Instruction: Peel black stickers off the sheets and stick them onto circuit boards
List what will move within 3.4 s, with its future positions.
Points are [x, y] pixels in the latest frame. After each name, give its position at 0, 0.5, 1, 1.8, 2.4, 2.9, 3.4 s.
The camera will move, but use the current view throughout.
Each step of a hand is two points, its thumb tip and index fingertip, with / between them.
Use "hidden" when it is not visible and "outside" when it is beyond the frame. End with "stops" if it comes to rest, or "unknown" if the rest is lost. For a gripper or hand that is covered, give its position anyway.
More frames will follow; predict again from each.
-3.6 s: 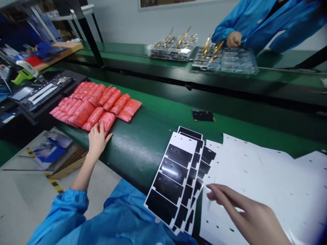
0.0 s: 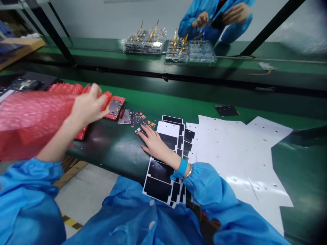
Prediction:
red bubble wrap packet: [105, 99] [105, 99] [108, 103] [109, 105] [127, 119] [132, 120] [127, 126]
right hand: [142, 145]/[136, 133] [117, 124]/[113, 112] [121, 126]/[118, 116] [121, 106]/[118, 109] [125, 113]/[124, 114] [137, 108]/[132, 112] [131, 118]/[130, 116]

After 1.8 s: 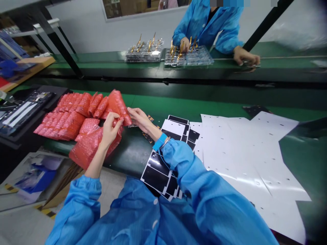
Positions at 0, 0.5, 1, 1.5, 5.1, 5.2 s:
red bubble wrap packet: [118, 108] [135, 118] [138, 119] [135, 126] hidden hidden
left hand: [122, 120]/[120, 121] [132, 122]/[128, 128] [126, 128]/[127, 126] [121, 132]/[125, 129] [181, 173]/[183, 153] [176, 168]/[180, 150]
right hand: [127, 109]/[124, 112] [131, 116]/[129, 116] [142, 110]/[137, 114] [137, 119]/[135, 118] [258, 177]/[287, 154] [202, 169]/[217, 140]

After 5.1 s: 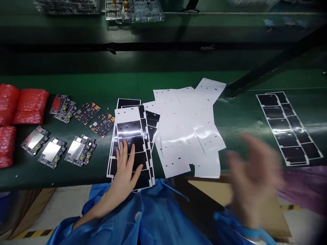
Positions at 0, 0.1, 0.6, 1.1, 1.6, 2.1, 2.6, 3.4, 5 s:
sheet of black stickers: [131, 146] [131, 146] [133, 147] [132, 151] [131, 149] [124, 150] stops
circuit board: [53, 152] [53, 152] [53, 152] [53, 152] [53, 152] [53, 152] [67, 145] [91, 141] [93, 146]
black sticker: [129, 129] [129, 129] [129, 129] [131, 137] [144, 124] [132, 146] [141, 134] [123, 152] [134, 151]
left hand: [138, 164]/[134, 145] [130, 162]/[129, 144] [123, 144]/[122, 140] [130, 149]/[131, 151] [125, 145]/[124, 140] [113, 161]/[111, 150] [65, 151]/[62, 141] [115, 172]/[79, 131] [115, 179]/[76, 129]
right hand: [191, 156]/[210, 132] [152, 157]/[158, 127] [128, 152]/[126, 127] [132, 144]/[129, 148] [145, 137]/[140, 136] [136, 144]/[141, 146] [148, 137]/[146, 135] [130, 145]/[132, 145] [144, 151]/[146, 150]

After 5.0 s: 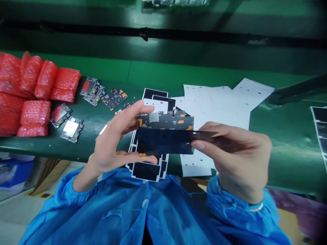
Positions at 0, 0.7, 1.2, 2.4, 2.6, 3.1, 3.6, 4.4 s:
sheet of black stickers: [149, 157] [149, 157] [149, 157] [155, 132] [154, 132] [162, 130] [157, 127] [157, 127]
circuit board: [166, 125] [172, 122] [168, 129] [174, 69] stops
black sticker: [166, 142] [167, 141] [164, 132] hidden hidden hidden hidden hidden
circuit board: [126, 108] [126, 108] [126, 108] [126, 108] [126, 108] [126, 108] [126, 108] [142, 123]
black sticker: hidden hidden hidden [152, 130] [152, 131] [173, 127] [148, 137] [173, 129]
left hand: [155, 164]/[142, 104] [157, 164]/[146, 105] [156, 143]/[165, 135] [151, 140]/[151, 144] [152, 141]/[153, 144] [146, 140]/[144, 133] [149, 149]/[151, 143] [141, 139]/[125, 103]
right hand: [187, 143]/[197, 142] [188, 143]/[203, 146] [184, 125]/[182, 126] [156, 137]/[154, 138] [159, 138]/[156, 138] [185, 126]/[182, 129] [165, 133]/[166, 130] [191, 127]/[195, 132]

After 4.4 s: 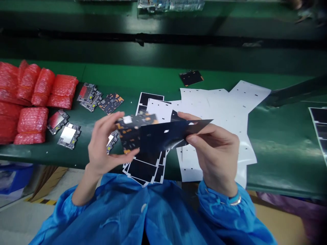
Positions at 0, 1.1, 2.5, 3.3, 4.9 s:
sheet of black stickers: [149, 153] [149, 153] [149, 136] [153, 135] [153, 135]
circuit board: [135, 131] [157, 125] [231, 84] stops
black sticker: [169, 135] [160, 140] hidden hidden hidden
circuit board: [111, 103] [111, 103] [111, 103] [111, 103] [158, 127]
black sticker: hidden hidden [148, 138] [142, 140] [163, 143]
left hand: [136, 147]/[118, 112] [148, 157]/[142, 131] [148, 149]/[147, 155] [143, 151]/[147, 144] [152, 164]/[131, 110]
right hand: [185, 135]/[188, 139] [176, 145]/[179, 150] [151, 147]/[147, 150] [162, 140]/[164, 126] [180, 148]/[190, 150]

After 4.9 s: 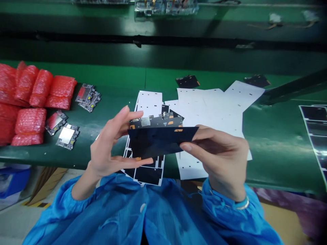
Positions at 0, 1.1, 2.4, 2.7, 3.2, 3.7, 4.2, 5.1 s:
sheet of black stickers: [149, 136] [149, 136] [152, 130] [152, 134] [151, 134] [151, 134] [153, 139] [153, 139]
circuit board: [156, 124] [160, 122] [163, 79] stops
black sticker: [149, 157] [149, 157] [149, 157] [151, 141] [152, 142] [180, 134] [147, 133] [170, 126]
circuit board: [86, 94] [86, 94] [86, 94] [86, 94] [86, 94] [86, 94] [86, 94] [77, 86]
left hand: [150, 161]/[129, 107] [148, 157]/[147, 127] [140, 148]/[142, 154] [145, 149]/[144, 156] [149, 151]/[146, 159] [133, 157]/[134, 164] [145, 152]/[148, 148] [82, 88]/[69, 80]
right hand: [178, 145]/[187, 146] [178, 145]/[189, 147] [151, 144]/[152, 126] [151, 151]/[145, 152] [155, 152]/[152, 155] [195, 129]/[193, 131] [167, 131]/[165, 123] [182, 135]/[184, 135]

